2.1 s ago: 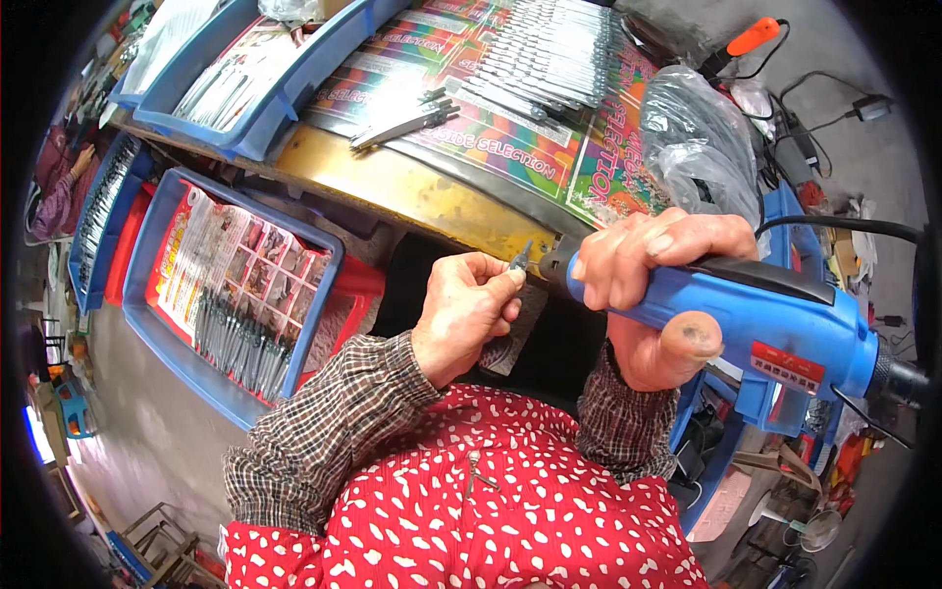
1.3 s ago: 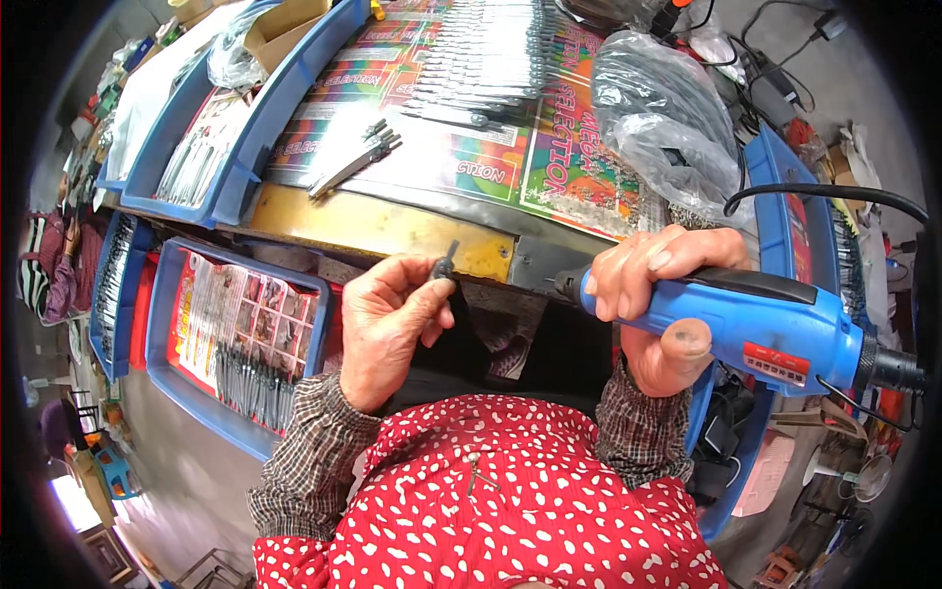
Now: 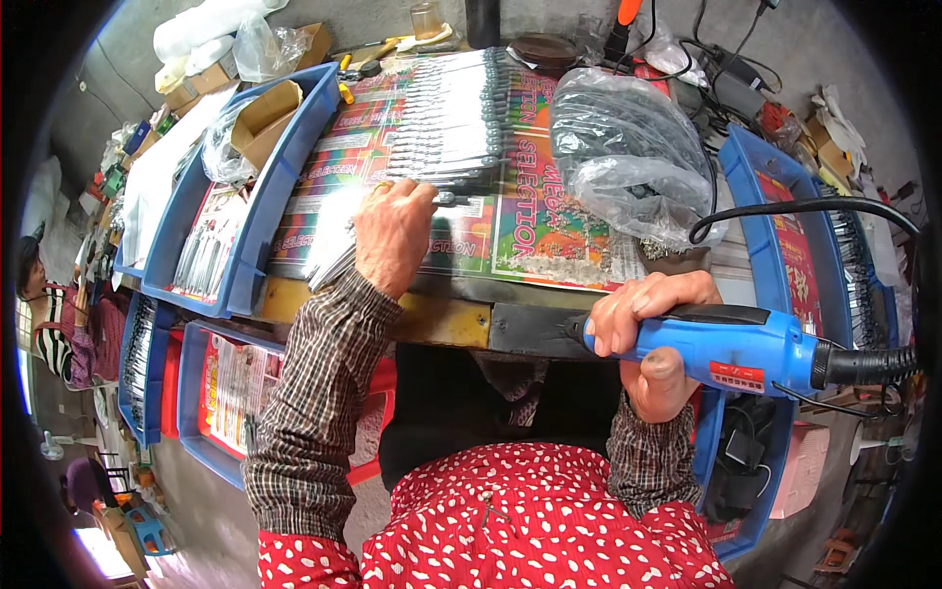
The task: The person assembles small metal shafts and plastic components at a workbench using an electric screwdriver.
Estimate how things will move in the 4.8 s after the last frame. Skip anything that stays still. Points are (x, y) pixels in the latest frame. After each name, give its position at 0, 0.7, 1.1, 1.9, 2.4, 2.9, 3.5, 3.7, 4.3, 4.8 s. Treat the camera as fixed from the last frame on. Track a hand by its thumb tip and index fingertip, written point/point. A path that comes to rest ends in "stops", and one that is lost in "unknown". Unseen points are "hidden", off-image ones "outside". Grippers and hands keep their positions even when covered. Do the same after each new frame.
blue electric screwdriver: (706, 342) (710, 296) (707, 272) (716, 278) (717, 293) (724, 301) (719, 308) (718, 307) (716, 305) (704, 307)
metal shaft with dark plastic end: (442, 199) (452, 211) (466, 201) (548, 286) (543, 291) (548, 286) (550, 289) (550, 289) (552, 288) hidden
left hand: (427, 209)/(430, 196) (442, 214)/(445, 200) (462, 211)/(461, 196) (525, 299)/(538, 284) (523, 306)/(528, 294) (526, 300)/(541, 272) (526, 300)/(544, 277) (525, 303)/(544, 277) (527, 297)/(544, 278) (546, 306)/(551, 285)
right hand: (619, 369)/(650, 298) (672, 287)/(673, 245) (668, 255)/(676, 224) (717, 274)/(687, 231) (746, 311)/(701, 245) (734, 317)/(701, 248) (726, 324)/(699, 257) unknown

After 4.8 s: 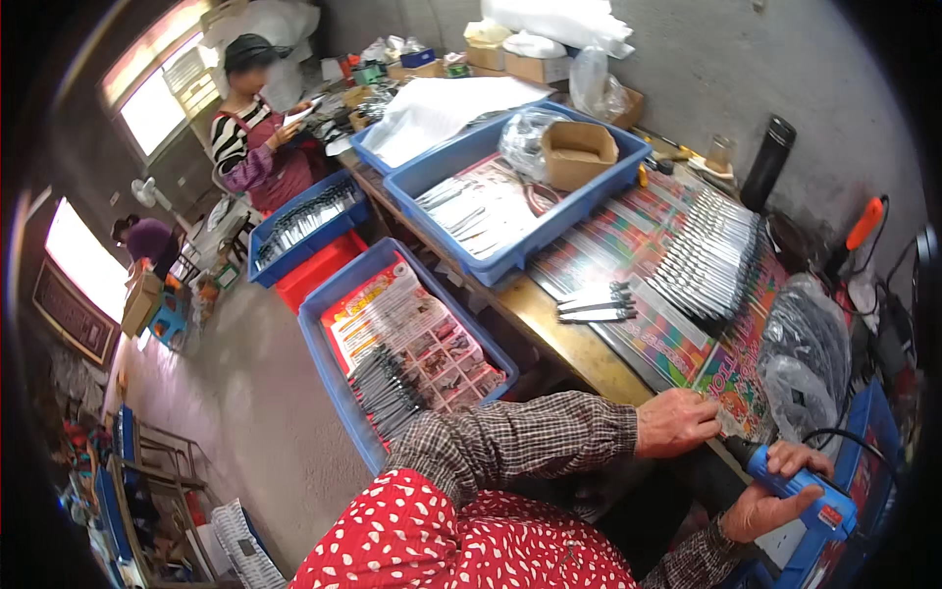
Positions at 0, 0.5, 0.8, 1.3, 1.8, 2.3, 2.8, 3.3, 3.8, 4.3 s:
left hand: (699, 433)/(714, 421) (698, 428)/(711, 415) (694, 429)/(712, 417) (672, 428)/(697, 415) (678, 415)/(696, 408) (674, 419)/(696, 412) (668, 427)/(691, 419) (674, 425)/(691, 419) (673, 426)/(692, 417) (672, 424)/(697, 415)
right hand: (817, 489)/(814, 454) (821, 478)/(807, 450) (825, 491)/(818, 453) (813, 498)/(811, 456) (791, 472)/(794, 441) (806, 486)/(799, 443) (812, 499)/(809, 450) stops

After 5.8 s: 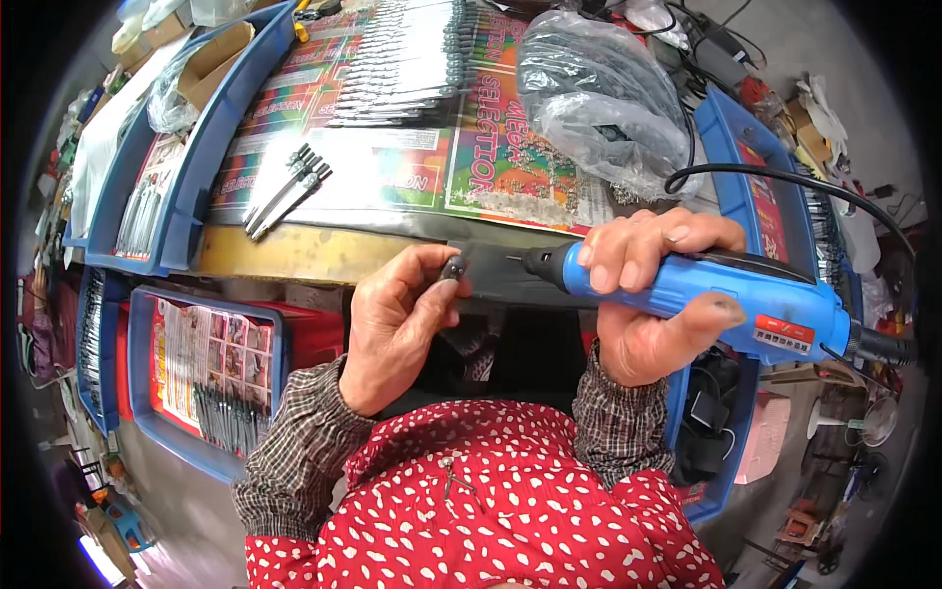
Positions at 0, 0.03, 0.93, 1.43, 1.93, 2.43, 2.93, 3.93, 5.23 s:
blue electric screwdriver: (711, 293) (710, 296) (671, 334) (667, 342) (660, 340) (640, 316) (629, 319) (603, 324) (674, 321)
metal shaft with dark plastic end: (453, 269) (451, 273) (475, 303) (480, 300) (481, 298) (481, 297) (484, 294) hidden (362, 266)
left hand: (452, 283)/(454, 262) (452, 289)/(457, 269) (478, 307)/(484, 316) (482, 308)/(484, 316) stops
right hand: (718, 323)/(689, 228) (713, 327)/(687, 231) (688, 417)/(626, 272) (693, 430)/(624, 281) (692, 434)/(619, 285) (654, 406)/(584, 256) unknown

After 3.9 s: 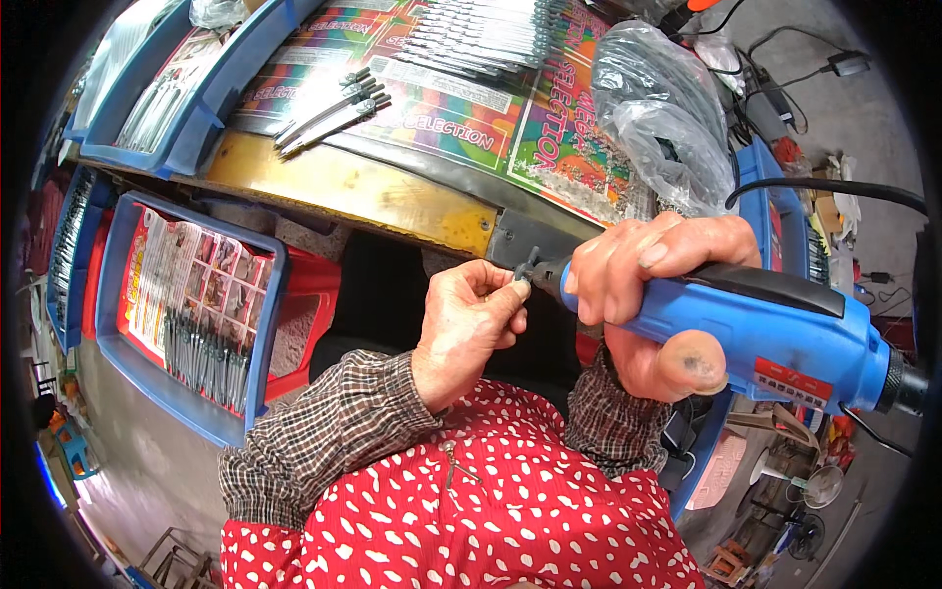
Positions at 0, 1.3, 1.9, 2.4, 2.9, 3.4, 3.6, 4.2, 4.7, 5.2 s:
blue electric screwdriver: (729, 321) (741, 334) (729, 321) (729, 320) (729, 319) (726, 314) (721, 313) (708, 299) (709, 287) (712, 286)
bunch of metal shafts with dark plastic ends: (333, 113) (333, 113) (349, 94) (349, 93) (355, 90) (334, 45) (308, 54) (220, 257) (136, 324) (140, 332)
right hand: (705, 410)/(666, 247) (723, 362)/(706, 265) (700, 333)/(691, 264) unknown

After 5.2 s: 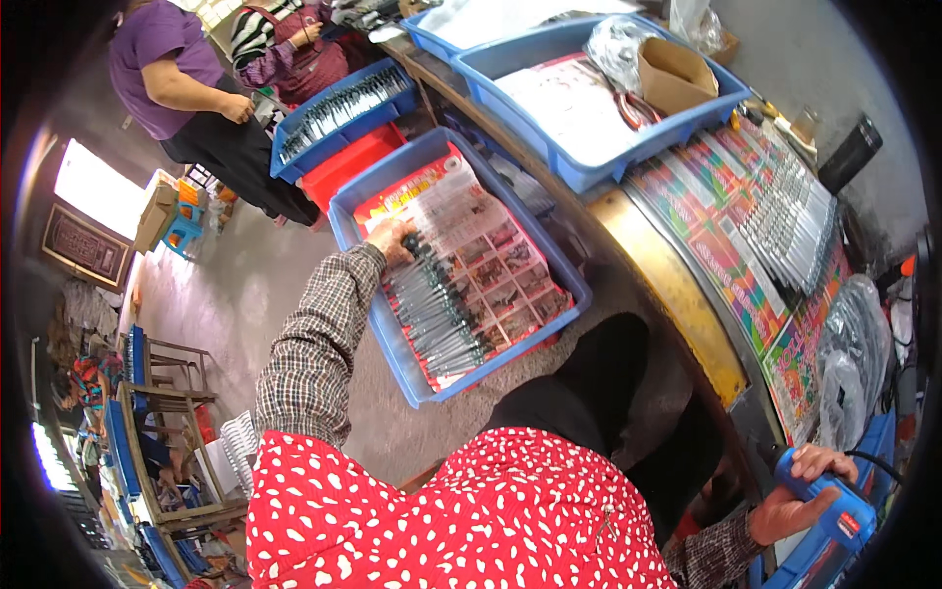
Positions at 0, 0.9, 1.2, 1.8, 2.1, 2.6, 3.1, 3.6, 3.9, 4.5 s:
blue electric screwdriver: (824, 493) (820, 497) (820, 497) (820, 497) (820, 496) (820, 498) (818, 501) (816, 501) (820, 508) (823, 514)
left hand: (409, 262)/(414, 241) (407, 249)/(417, 232) (406, 243)/(416, 232) (409, 237)/(413, 228) (452, 234)/(456, 225) (572, 279)/(584, 269) (648, 313)/(658, 304) (682, 322)/(683, 313) (692, 307)/(709, 308) (768, 277)/(772, 274)

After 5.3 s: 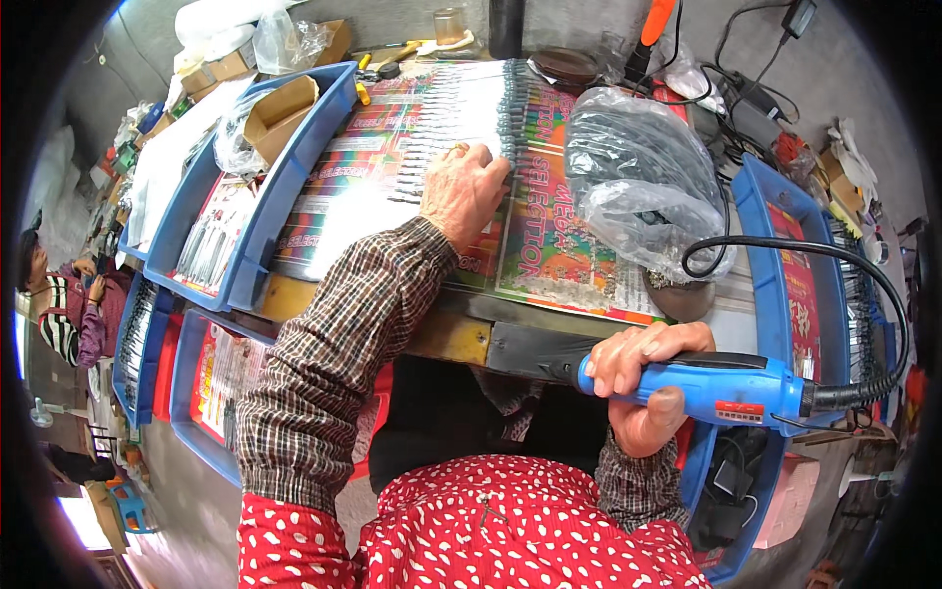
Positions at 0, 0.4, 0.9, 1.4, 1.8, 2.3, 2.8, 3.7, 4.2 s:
blue electric screwdriver: (698, 386) (700, 388) (708, 375) (715, 329) (688, 279) (685, 276) (705, 310) (706, 326) hidden
metal shaft with dark plastic end: hidden hidden (497, 177) (482, 234) (477, 258) (498, 297) (527, 316) (535, 312) (536, 314)
left hand: (498, 189)/(502, 169) (495, 186)/(499, 169) (492, 185)/(491, 171) (475, 244)/(485, 220) (486, 268)/(485, 252) (497, 305)/(504, 283) (512, 322)/(514, 316) (505, 323)/(526, 301) (509, 325)/(526, 311)
right hand: (653, 399)/(663, 346) (661, 403)/(666, 350) (675, 389)/(672, 332) (694, 321)/(689, 278) (645, 249)/(656, 226) (660, 250)/(656, 227) (740, 308)/(687, 258) (738, 337)/(690, 272) unknown

